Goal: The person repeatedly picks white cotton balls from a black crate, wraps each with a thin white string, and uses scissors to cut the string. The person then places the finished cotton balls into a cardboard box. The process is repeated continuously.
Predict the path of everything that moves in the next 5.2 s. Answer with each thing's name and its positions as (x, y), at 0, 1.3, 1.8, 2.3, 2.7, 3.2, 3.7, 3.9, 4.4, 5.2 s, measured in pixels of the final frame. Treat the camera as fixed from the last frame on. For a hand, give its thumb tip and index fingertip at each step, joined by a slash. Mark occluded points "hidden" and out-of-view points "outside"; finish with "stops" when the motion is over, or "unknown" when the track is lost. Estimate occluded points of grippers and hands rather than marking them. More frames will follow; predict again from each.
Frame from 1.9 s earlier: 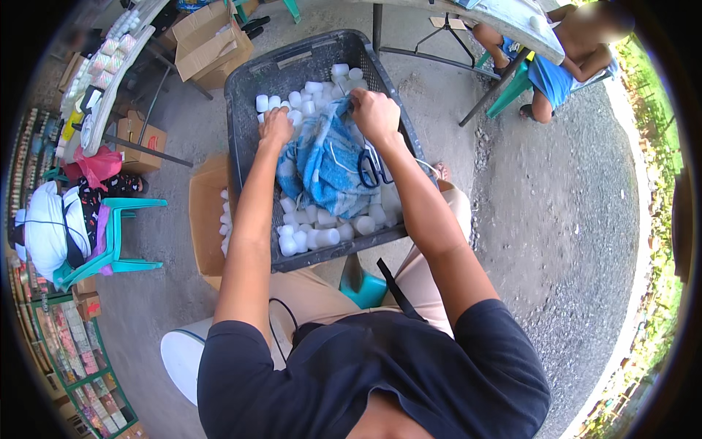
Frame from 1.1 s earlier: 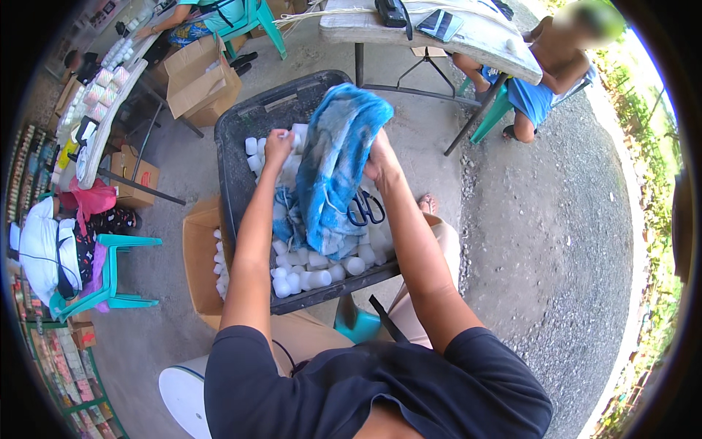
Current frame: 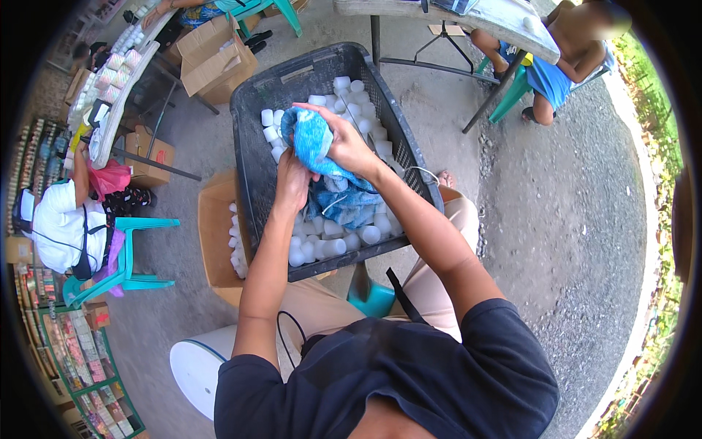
blue patterned towel: (325, 162) (283, 158) (373, 91) (452, 49) (339, 120) (367, 132) stops
long white string: (419, 171) (419, 171) (395, 195) (393, 195) (380, 196) (357, 182) (320, 238) (305, 260) (309, 269) (291, 280)
small white cylinder: hidden (183, 88) (219, 106) (244, 119) (259, 127) (279, 161) (285, 206) (268, 206) (290, 209) (286, 217)
left hand: (295, 133)/(305, 138) (158, 85)/(175, 74) unknown
right hand: (307, 139)/(299, 115) (356, 197)/(354, 170) (347, 203)/(359, 196) (355, 211)/(358, 197) (357, 200)/(356, 198) (353, 172)/(347, 171) (331, 205)/(323, 195) (318, 216)/(315, 206) (321, 225)/(318, 220) (315, 231)/(312, 215)

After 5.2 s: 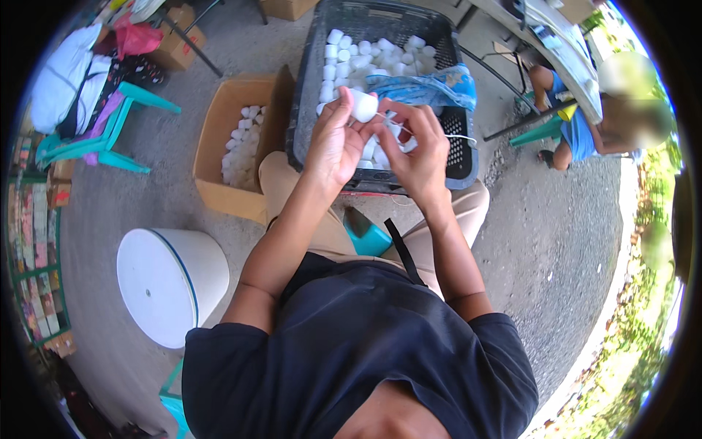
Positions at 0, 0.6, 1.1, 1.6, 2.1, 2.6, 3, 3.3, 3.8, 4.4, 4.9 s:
long white string: (411, 130) (415, 146) (430, 166) (412, 173) (424, 162) (420, 162) (426, 159) (426, 162) (433, 161) (427, 155) (398, 147)
small white cylinder: (362, 105) (375, 130) (377, 148) (390, 157) (368, 157) (374, 156) (383, 158) (384, 161) (390, 175) (363, 114) (349, 116)
left hand: (341, 90)/(360, 95) (378, 120)/(385, 115) (386, 140)/(390, 133) (398, 143)/(396, 140) (387, 138)/(384, 137) (394, 140)/(386, 132) (399, 142)/(395, 138) (402, 144)/(396, 140) (400, 141)/(404, 138) (349, 109)/(369, 103) (350, 122)/(358, 107)
right hand: (384, 129)/(392, 112) (387, 143)/(395, 128) (422, 111)/(429, 114) (406, 147)/(407, 143) (398, 142)/(399, 137) (399, 144)/(399, 142) (402, 144)/(404, 144) (405, 149)/(410, 148) (404, 147)/(407, 150) (378, 133)/(379, 132) (421, 125)/(433, 120)

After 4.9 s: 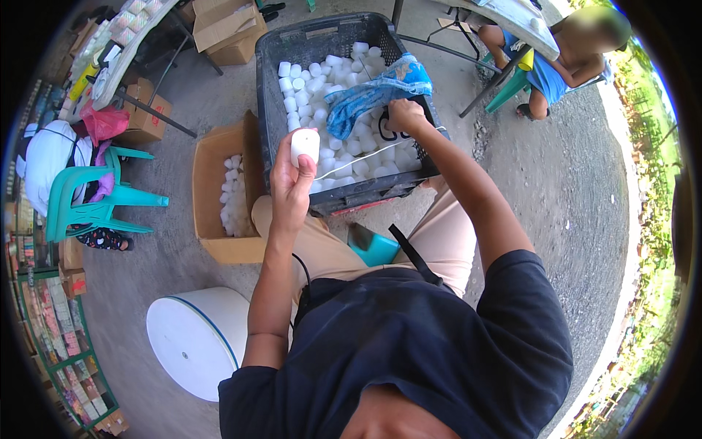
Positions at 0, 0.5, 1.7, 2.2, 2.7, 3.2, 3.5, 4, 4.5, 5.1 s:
blue patterned towel: (378, 90) (378, 90) (378, 90) (378, 90) (378, 90) (384, 91) (381, 79) (390, 68) (385, 66) (378, 82)
blue-handled scissors: (392, 121) (404, 91) (369, 160) (329, 173) (368, 127) (391, 134) stops
long white string: (367, 155) (368, 176) (368, 127) (386, 153) (433, 131) stops
small white cylinder: (305, 146) (331, 149) (271, 127) (277, 139) (228, 208) hidden hidden hidden hidden hidden
small white cylinder: hidden hidden hidden hidden hidden hidden hidden (333, 85) (321, 90) (348, 111)
left hand: (306, 152)/(312, 134) (326, 150)/(344, 145) (265, 135)/(274, 111) (270, 146)/(281, 129) (236, 204)/(235, 205) (289, 103)/(287, 97) (298, 148)/(297, 140) (345, 78)/(350, 75) (328, 76)/(340, 77) (340, 110)/(347, 107)
right hand: (386, 125)/(396, 116) (374, 123)/(370, 102) (364, 178)/(354, 180) (329, 160)/(326, 191) (366, 145)/(375, 137) (358, 99)/(354, 93) (360, 78)/(359, 71) (348, 64)/(342, 64) (337, 78)/(329, 66) (345, 84)/(344, 73)

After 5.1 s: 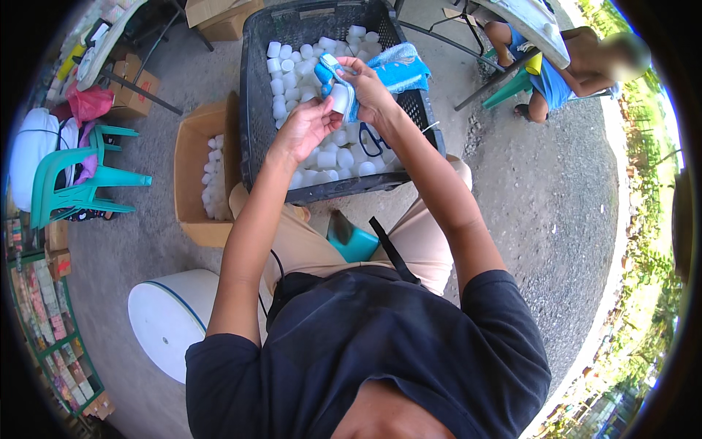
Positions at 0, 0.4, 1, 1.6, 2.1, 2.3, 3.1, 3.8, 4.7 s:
blue patterned towel: (373, 77) (392, 92) stops
long white string: (430, 126) (414, 138) (401, 142) (401, 149) (399, 155) (398, 157) (356, 166) (357, 178) (395, 149)
small white cylinder: (339, 100) (292, 131) (300, 160) (292, 146) (294, 142) (292, 142) (318, 145) (326, 167) (327, 172)
left hand: (330, 99)/(337, 96) (283, 146)/(287, 116) (305, 135)/(311, 138) (283, 116)/(292, 118) (275, 124)/(283, 115) (277, 125)/(282, 116) (322, 144)/(316, 127) (325, 131)/(334, 139) (328, 136)/(324, 136)
right hand: (339, 70)/(339, 58) (328, 169)/(328, 157) (307, 126)/(319, 133) (338, 146)/(336, 141) (335, 155)/(339, 149) (335, 155)/(340, 149) (341, 139)/(335, 123) (349, 148)/(347, 142) (341, 137)/(346, 131)

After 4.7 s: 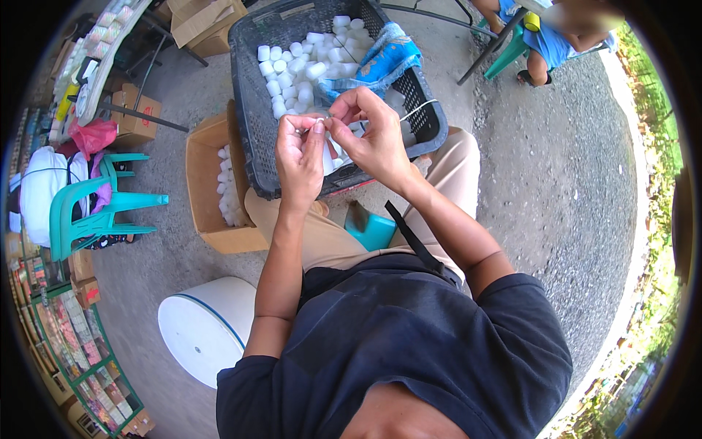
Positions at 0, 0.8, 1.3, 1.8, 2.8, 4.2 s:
blue-handled scissors: (387, 114) (387, 114) (387, 114) (387, 114) (387, 114) (314, 58)
long white string: (389, 125) (392, 130) (398, 127) (391, 130) (379, 126) (351, 133)
small white cylinder: (326, 159) (326, 166) (332, 167) (321, 162) (286, 129) (281, 125)
left hand: (321, 123)/(318, 124) (325, 126)/(323, 126) (331, 126)/(333, 128) (318, 123)/(314, 121) (241, 123)/(270, 101) (287, 128)/(290, 109)
right hand: (333, 122)/(338, 116) (332, 129)/(334, 130) (338, 128)/(339, 128) (324, 131)/(323, 133) (315, 138)/(322, 131) (300, 95)/(295, 48)

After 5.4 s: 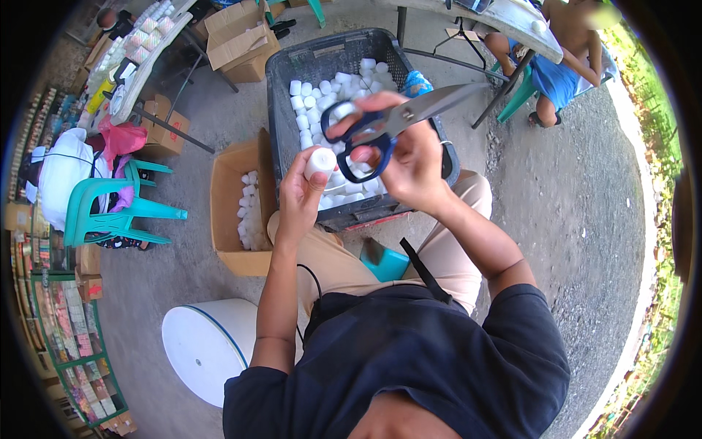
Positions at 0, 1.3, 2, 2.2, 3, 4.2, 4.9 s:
blue patterned towel: (417, 86) (417, 86) (417, 86) (417, 86) (417, 86) (403, 73) (402, 67)
blue-handled scissors: (386, 126) (331, 194) (361, 131) (372, 141) (365, 142) stops
long white string: (346, 183) (375, 160) (431, 144) (431, 144) (417, 149) (439, 141) (439, 141)
small white cylinder: (320, 164) (275, 148) (288, 160) (286, 160) hidden hidden hidden
small white cylinder: hidden hidden hidden hidden hidden (349, 102) (353, 117)
left hand: (322, 168)/(324, 147) (253, 158)/(284, 135) (266, 164)/(298, 156) (281, 165)/(280, 153) (293, 102)/(291, 99) (334, 95)/(345, 95) (355, 116)/(351, 76)
right hand: (348, 157)/(346, 114) (324, 190)/(318, 197) (355, 133)/(368, 117) (379, 165)/(378, 147) (345, 173)/(342, 171) (362, 85)/(365, 90) (352, 89)/(365, 89)

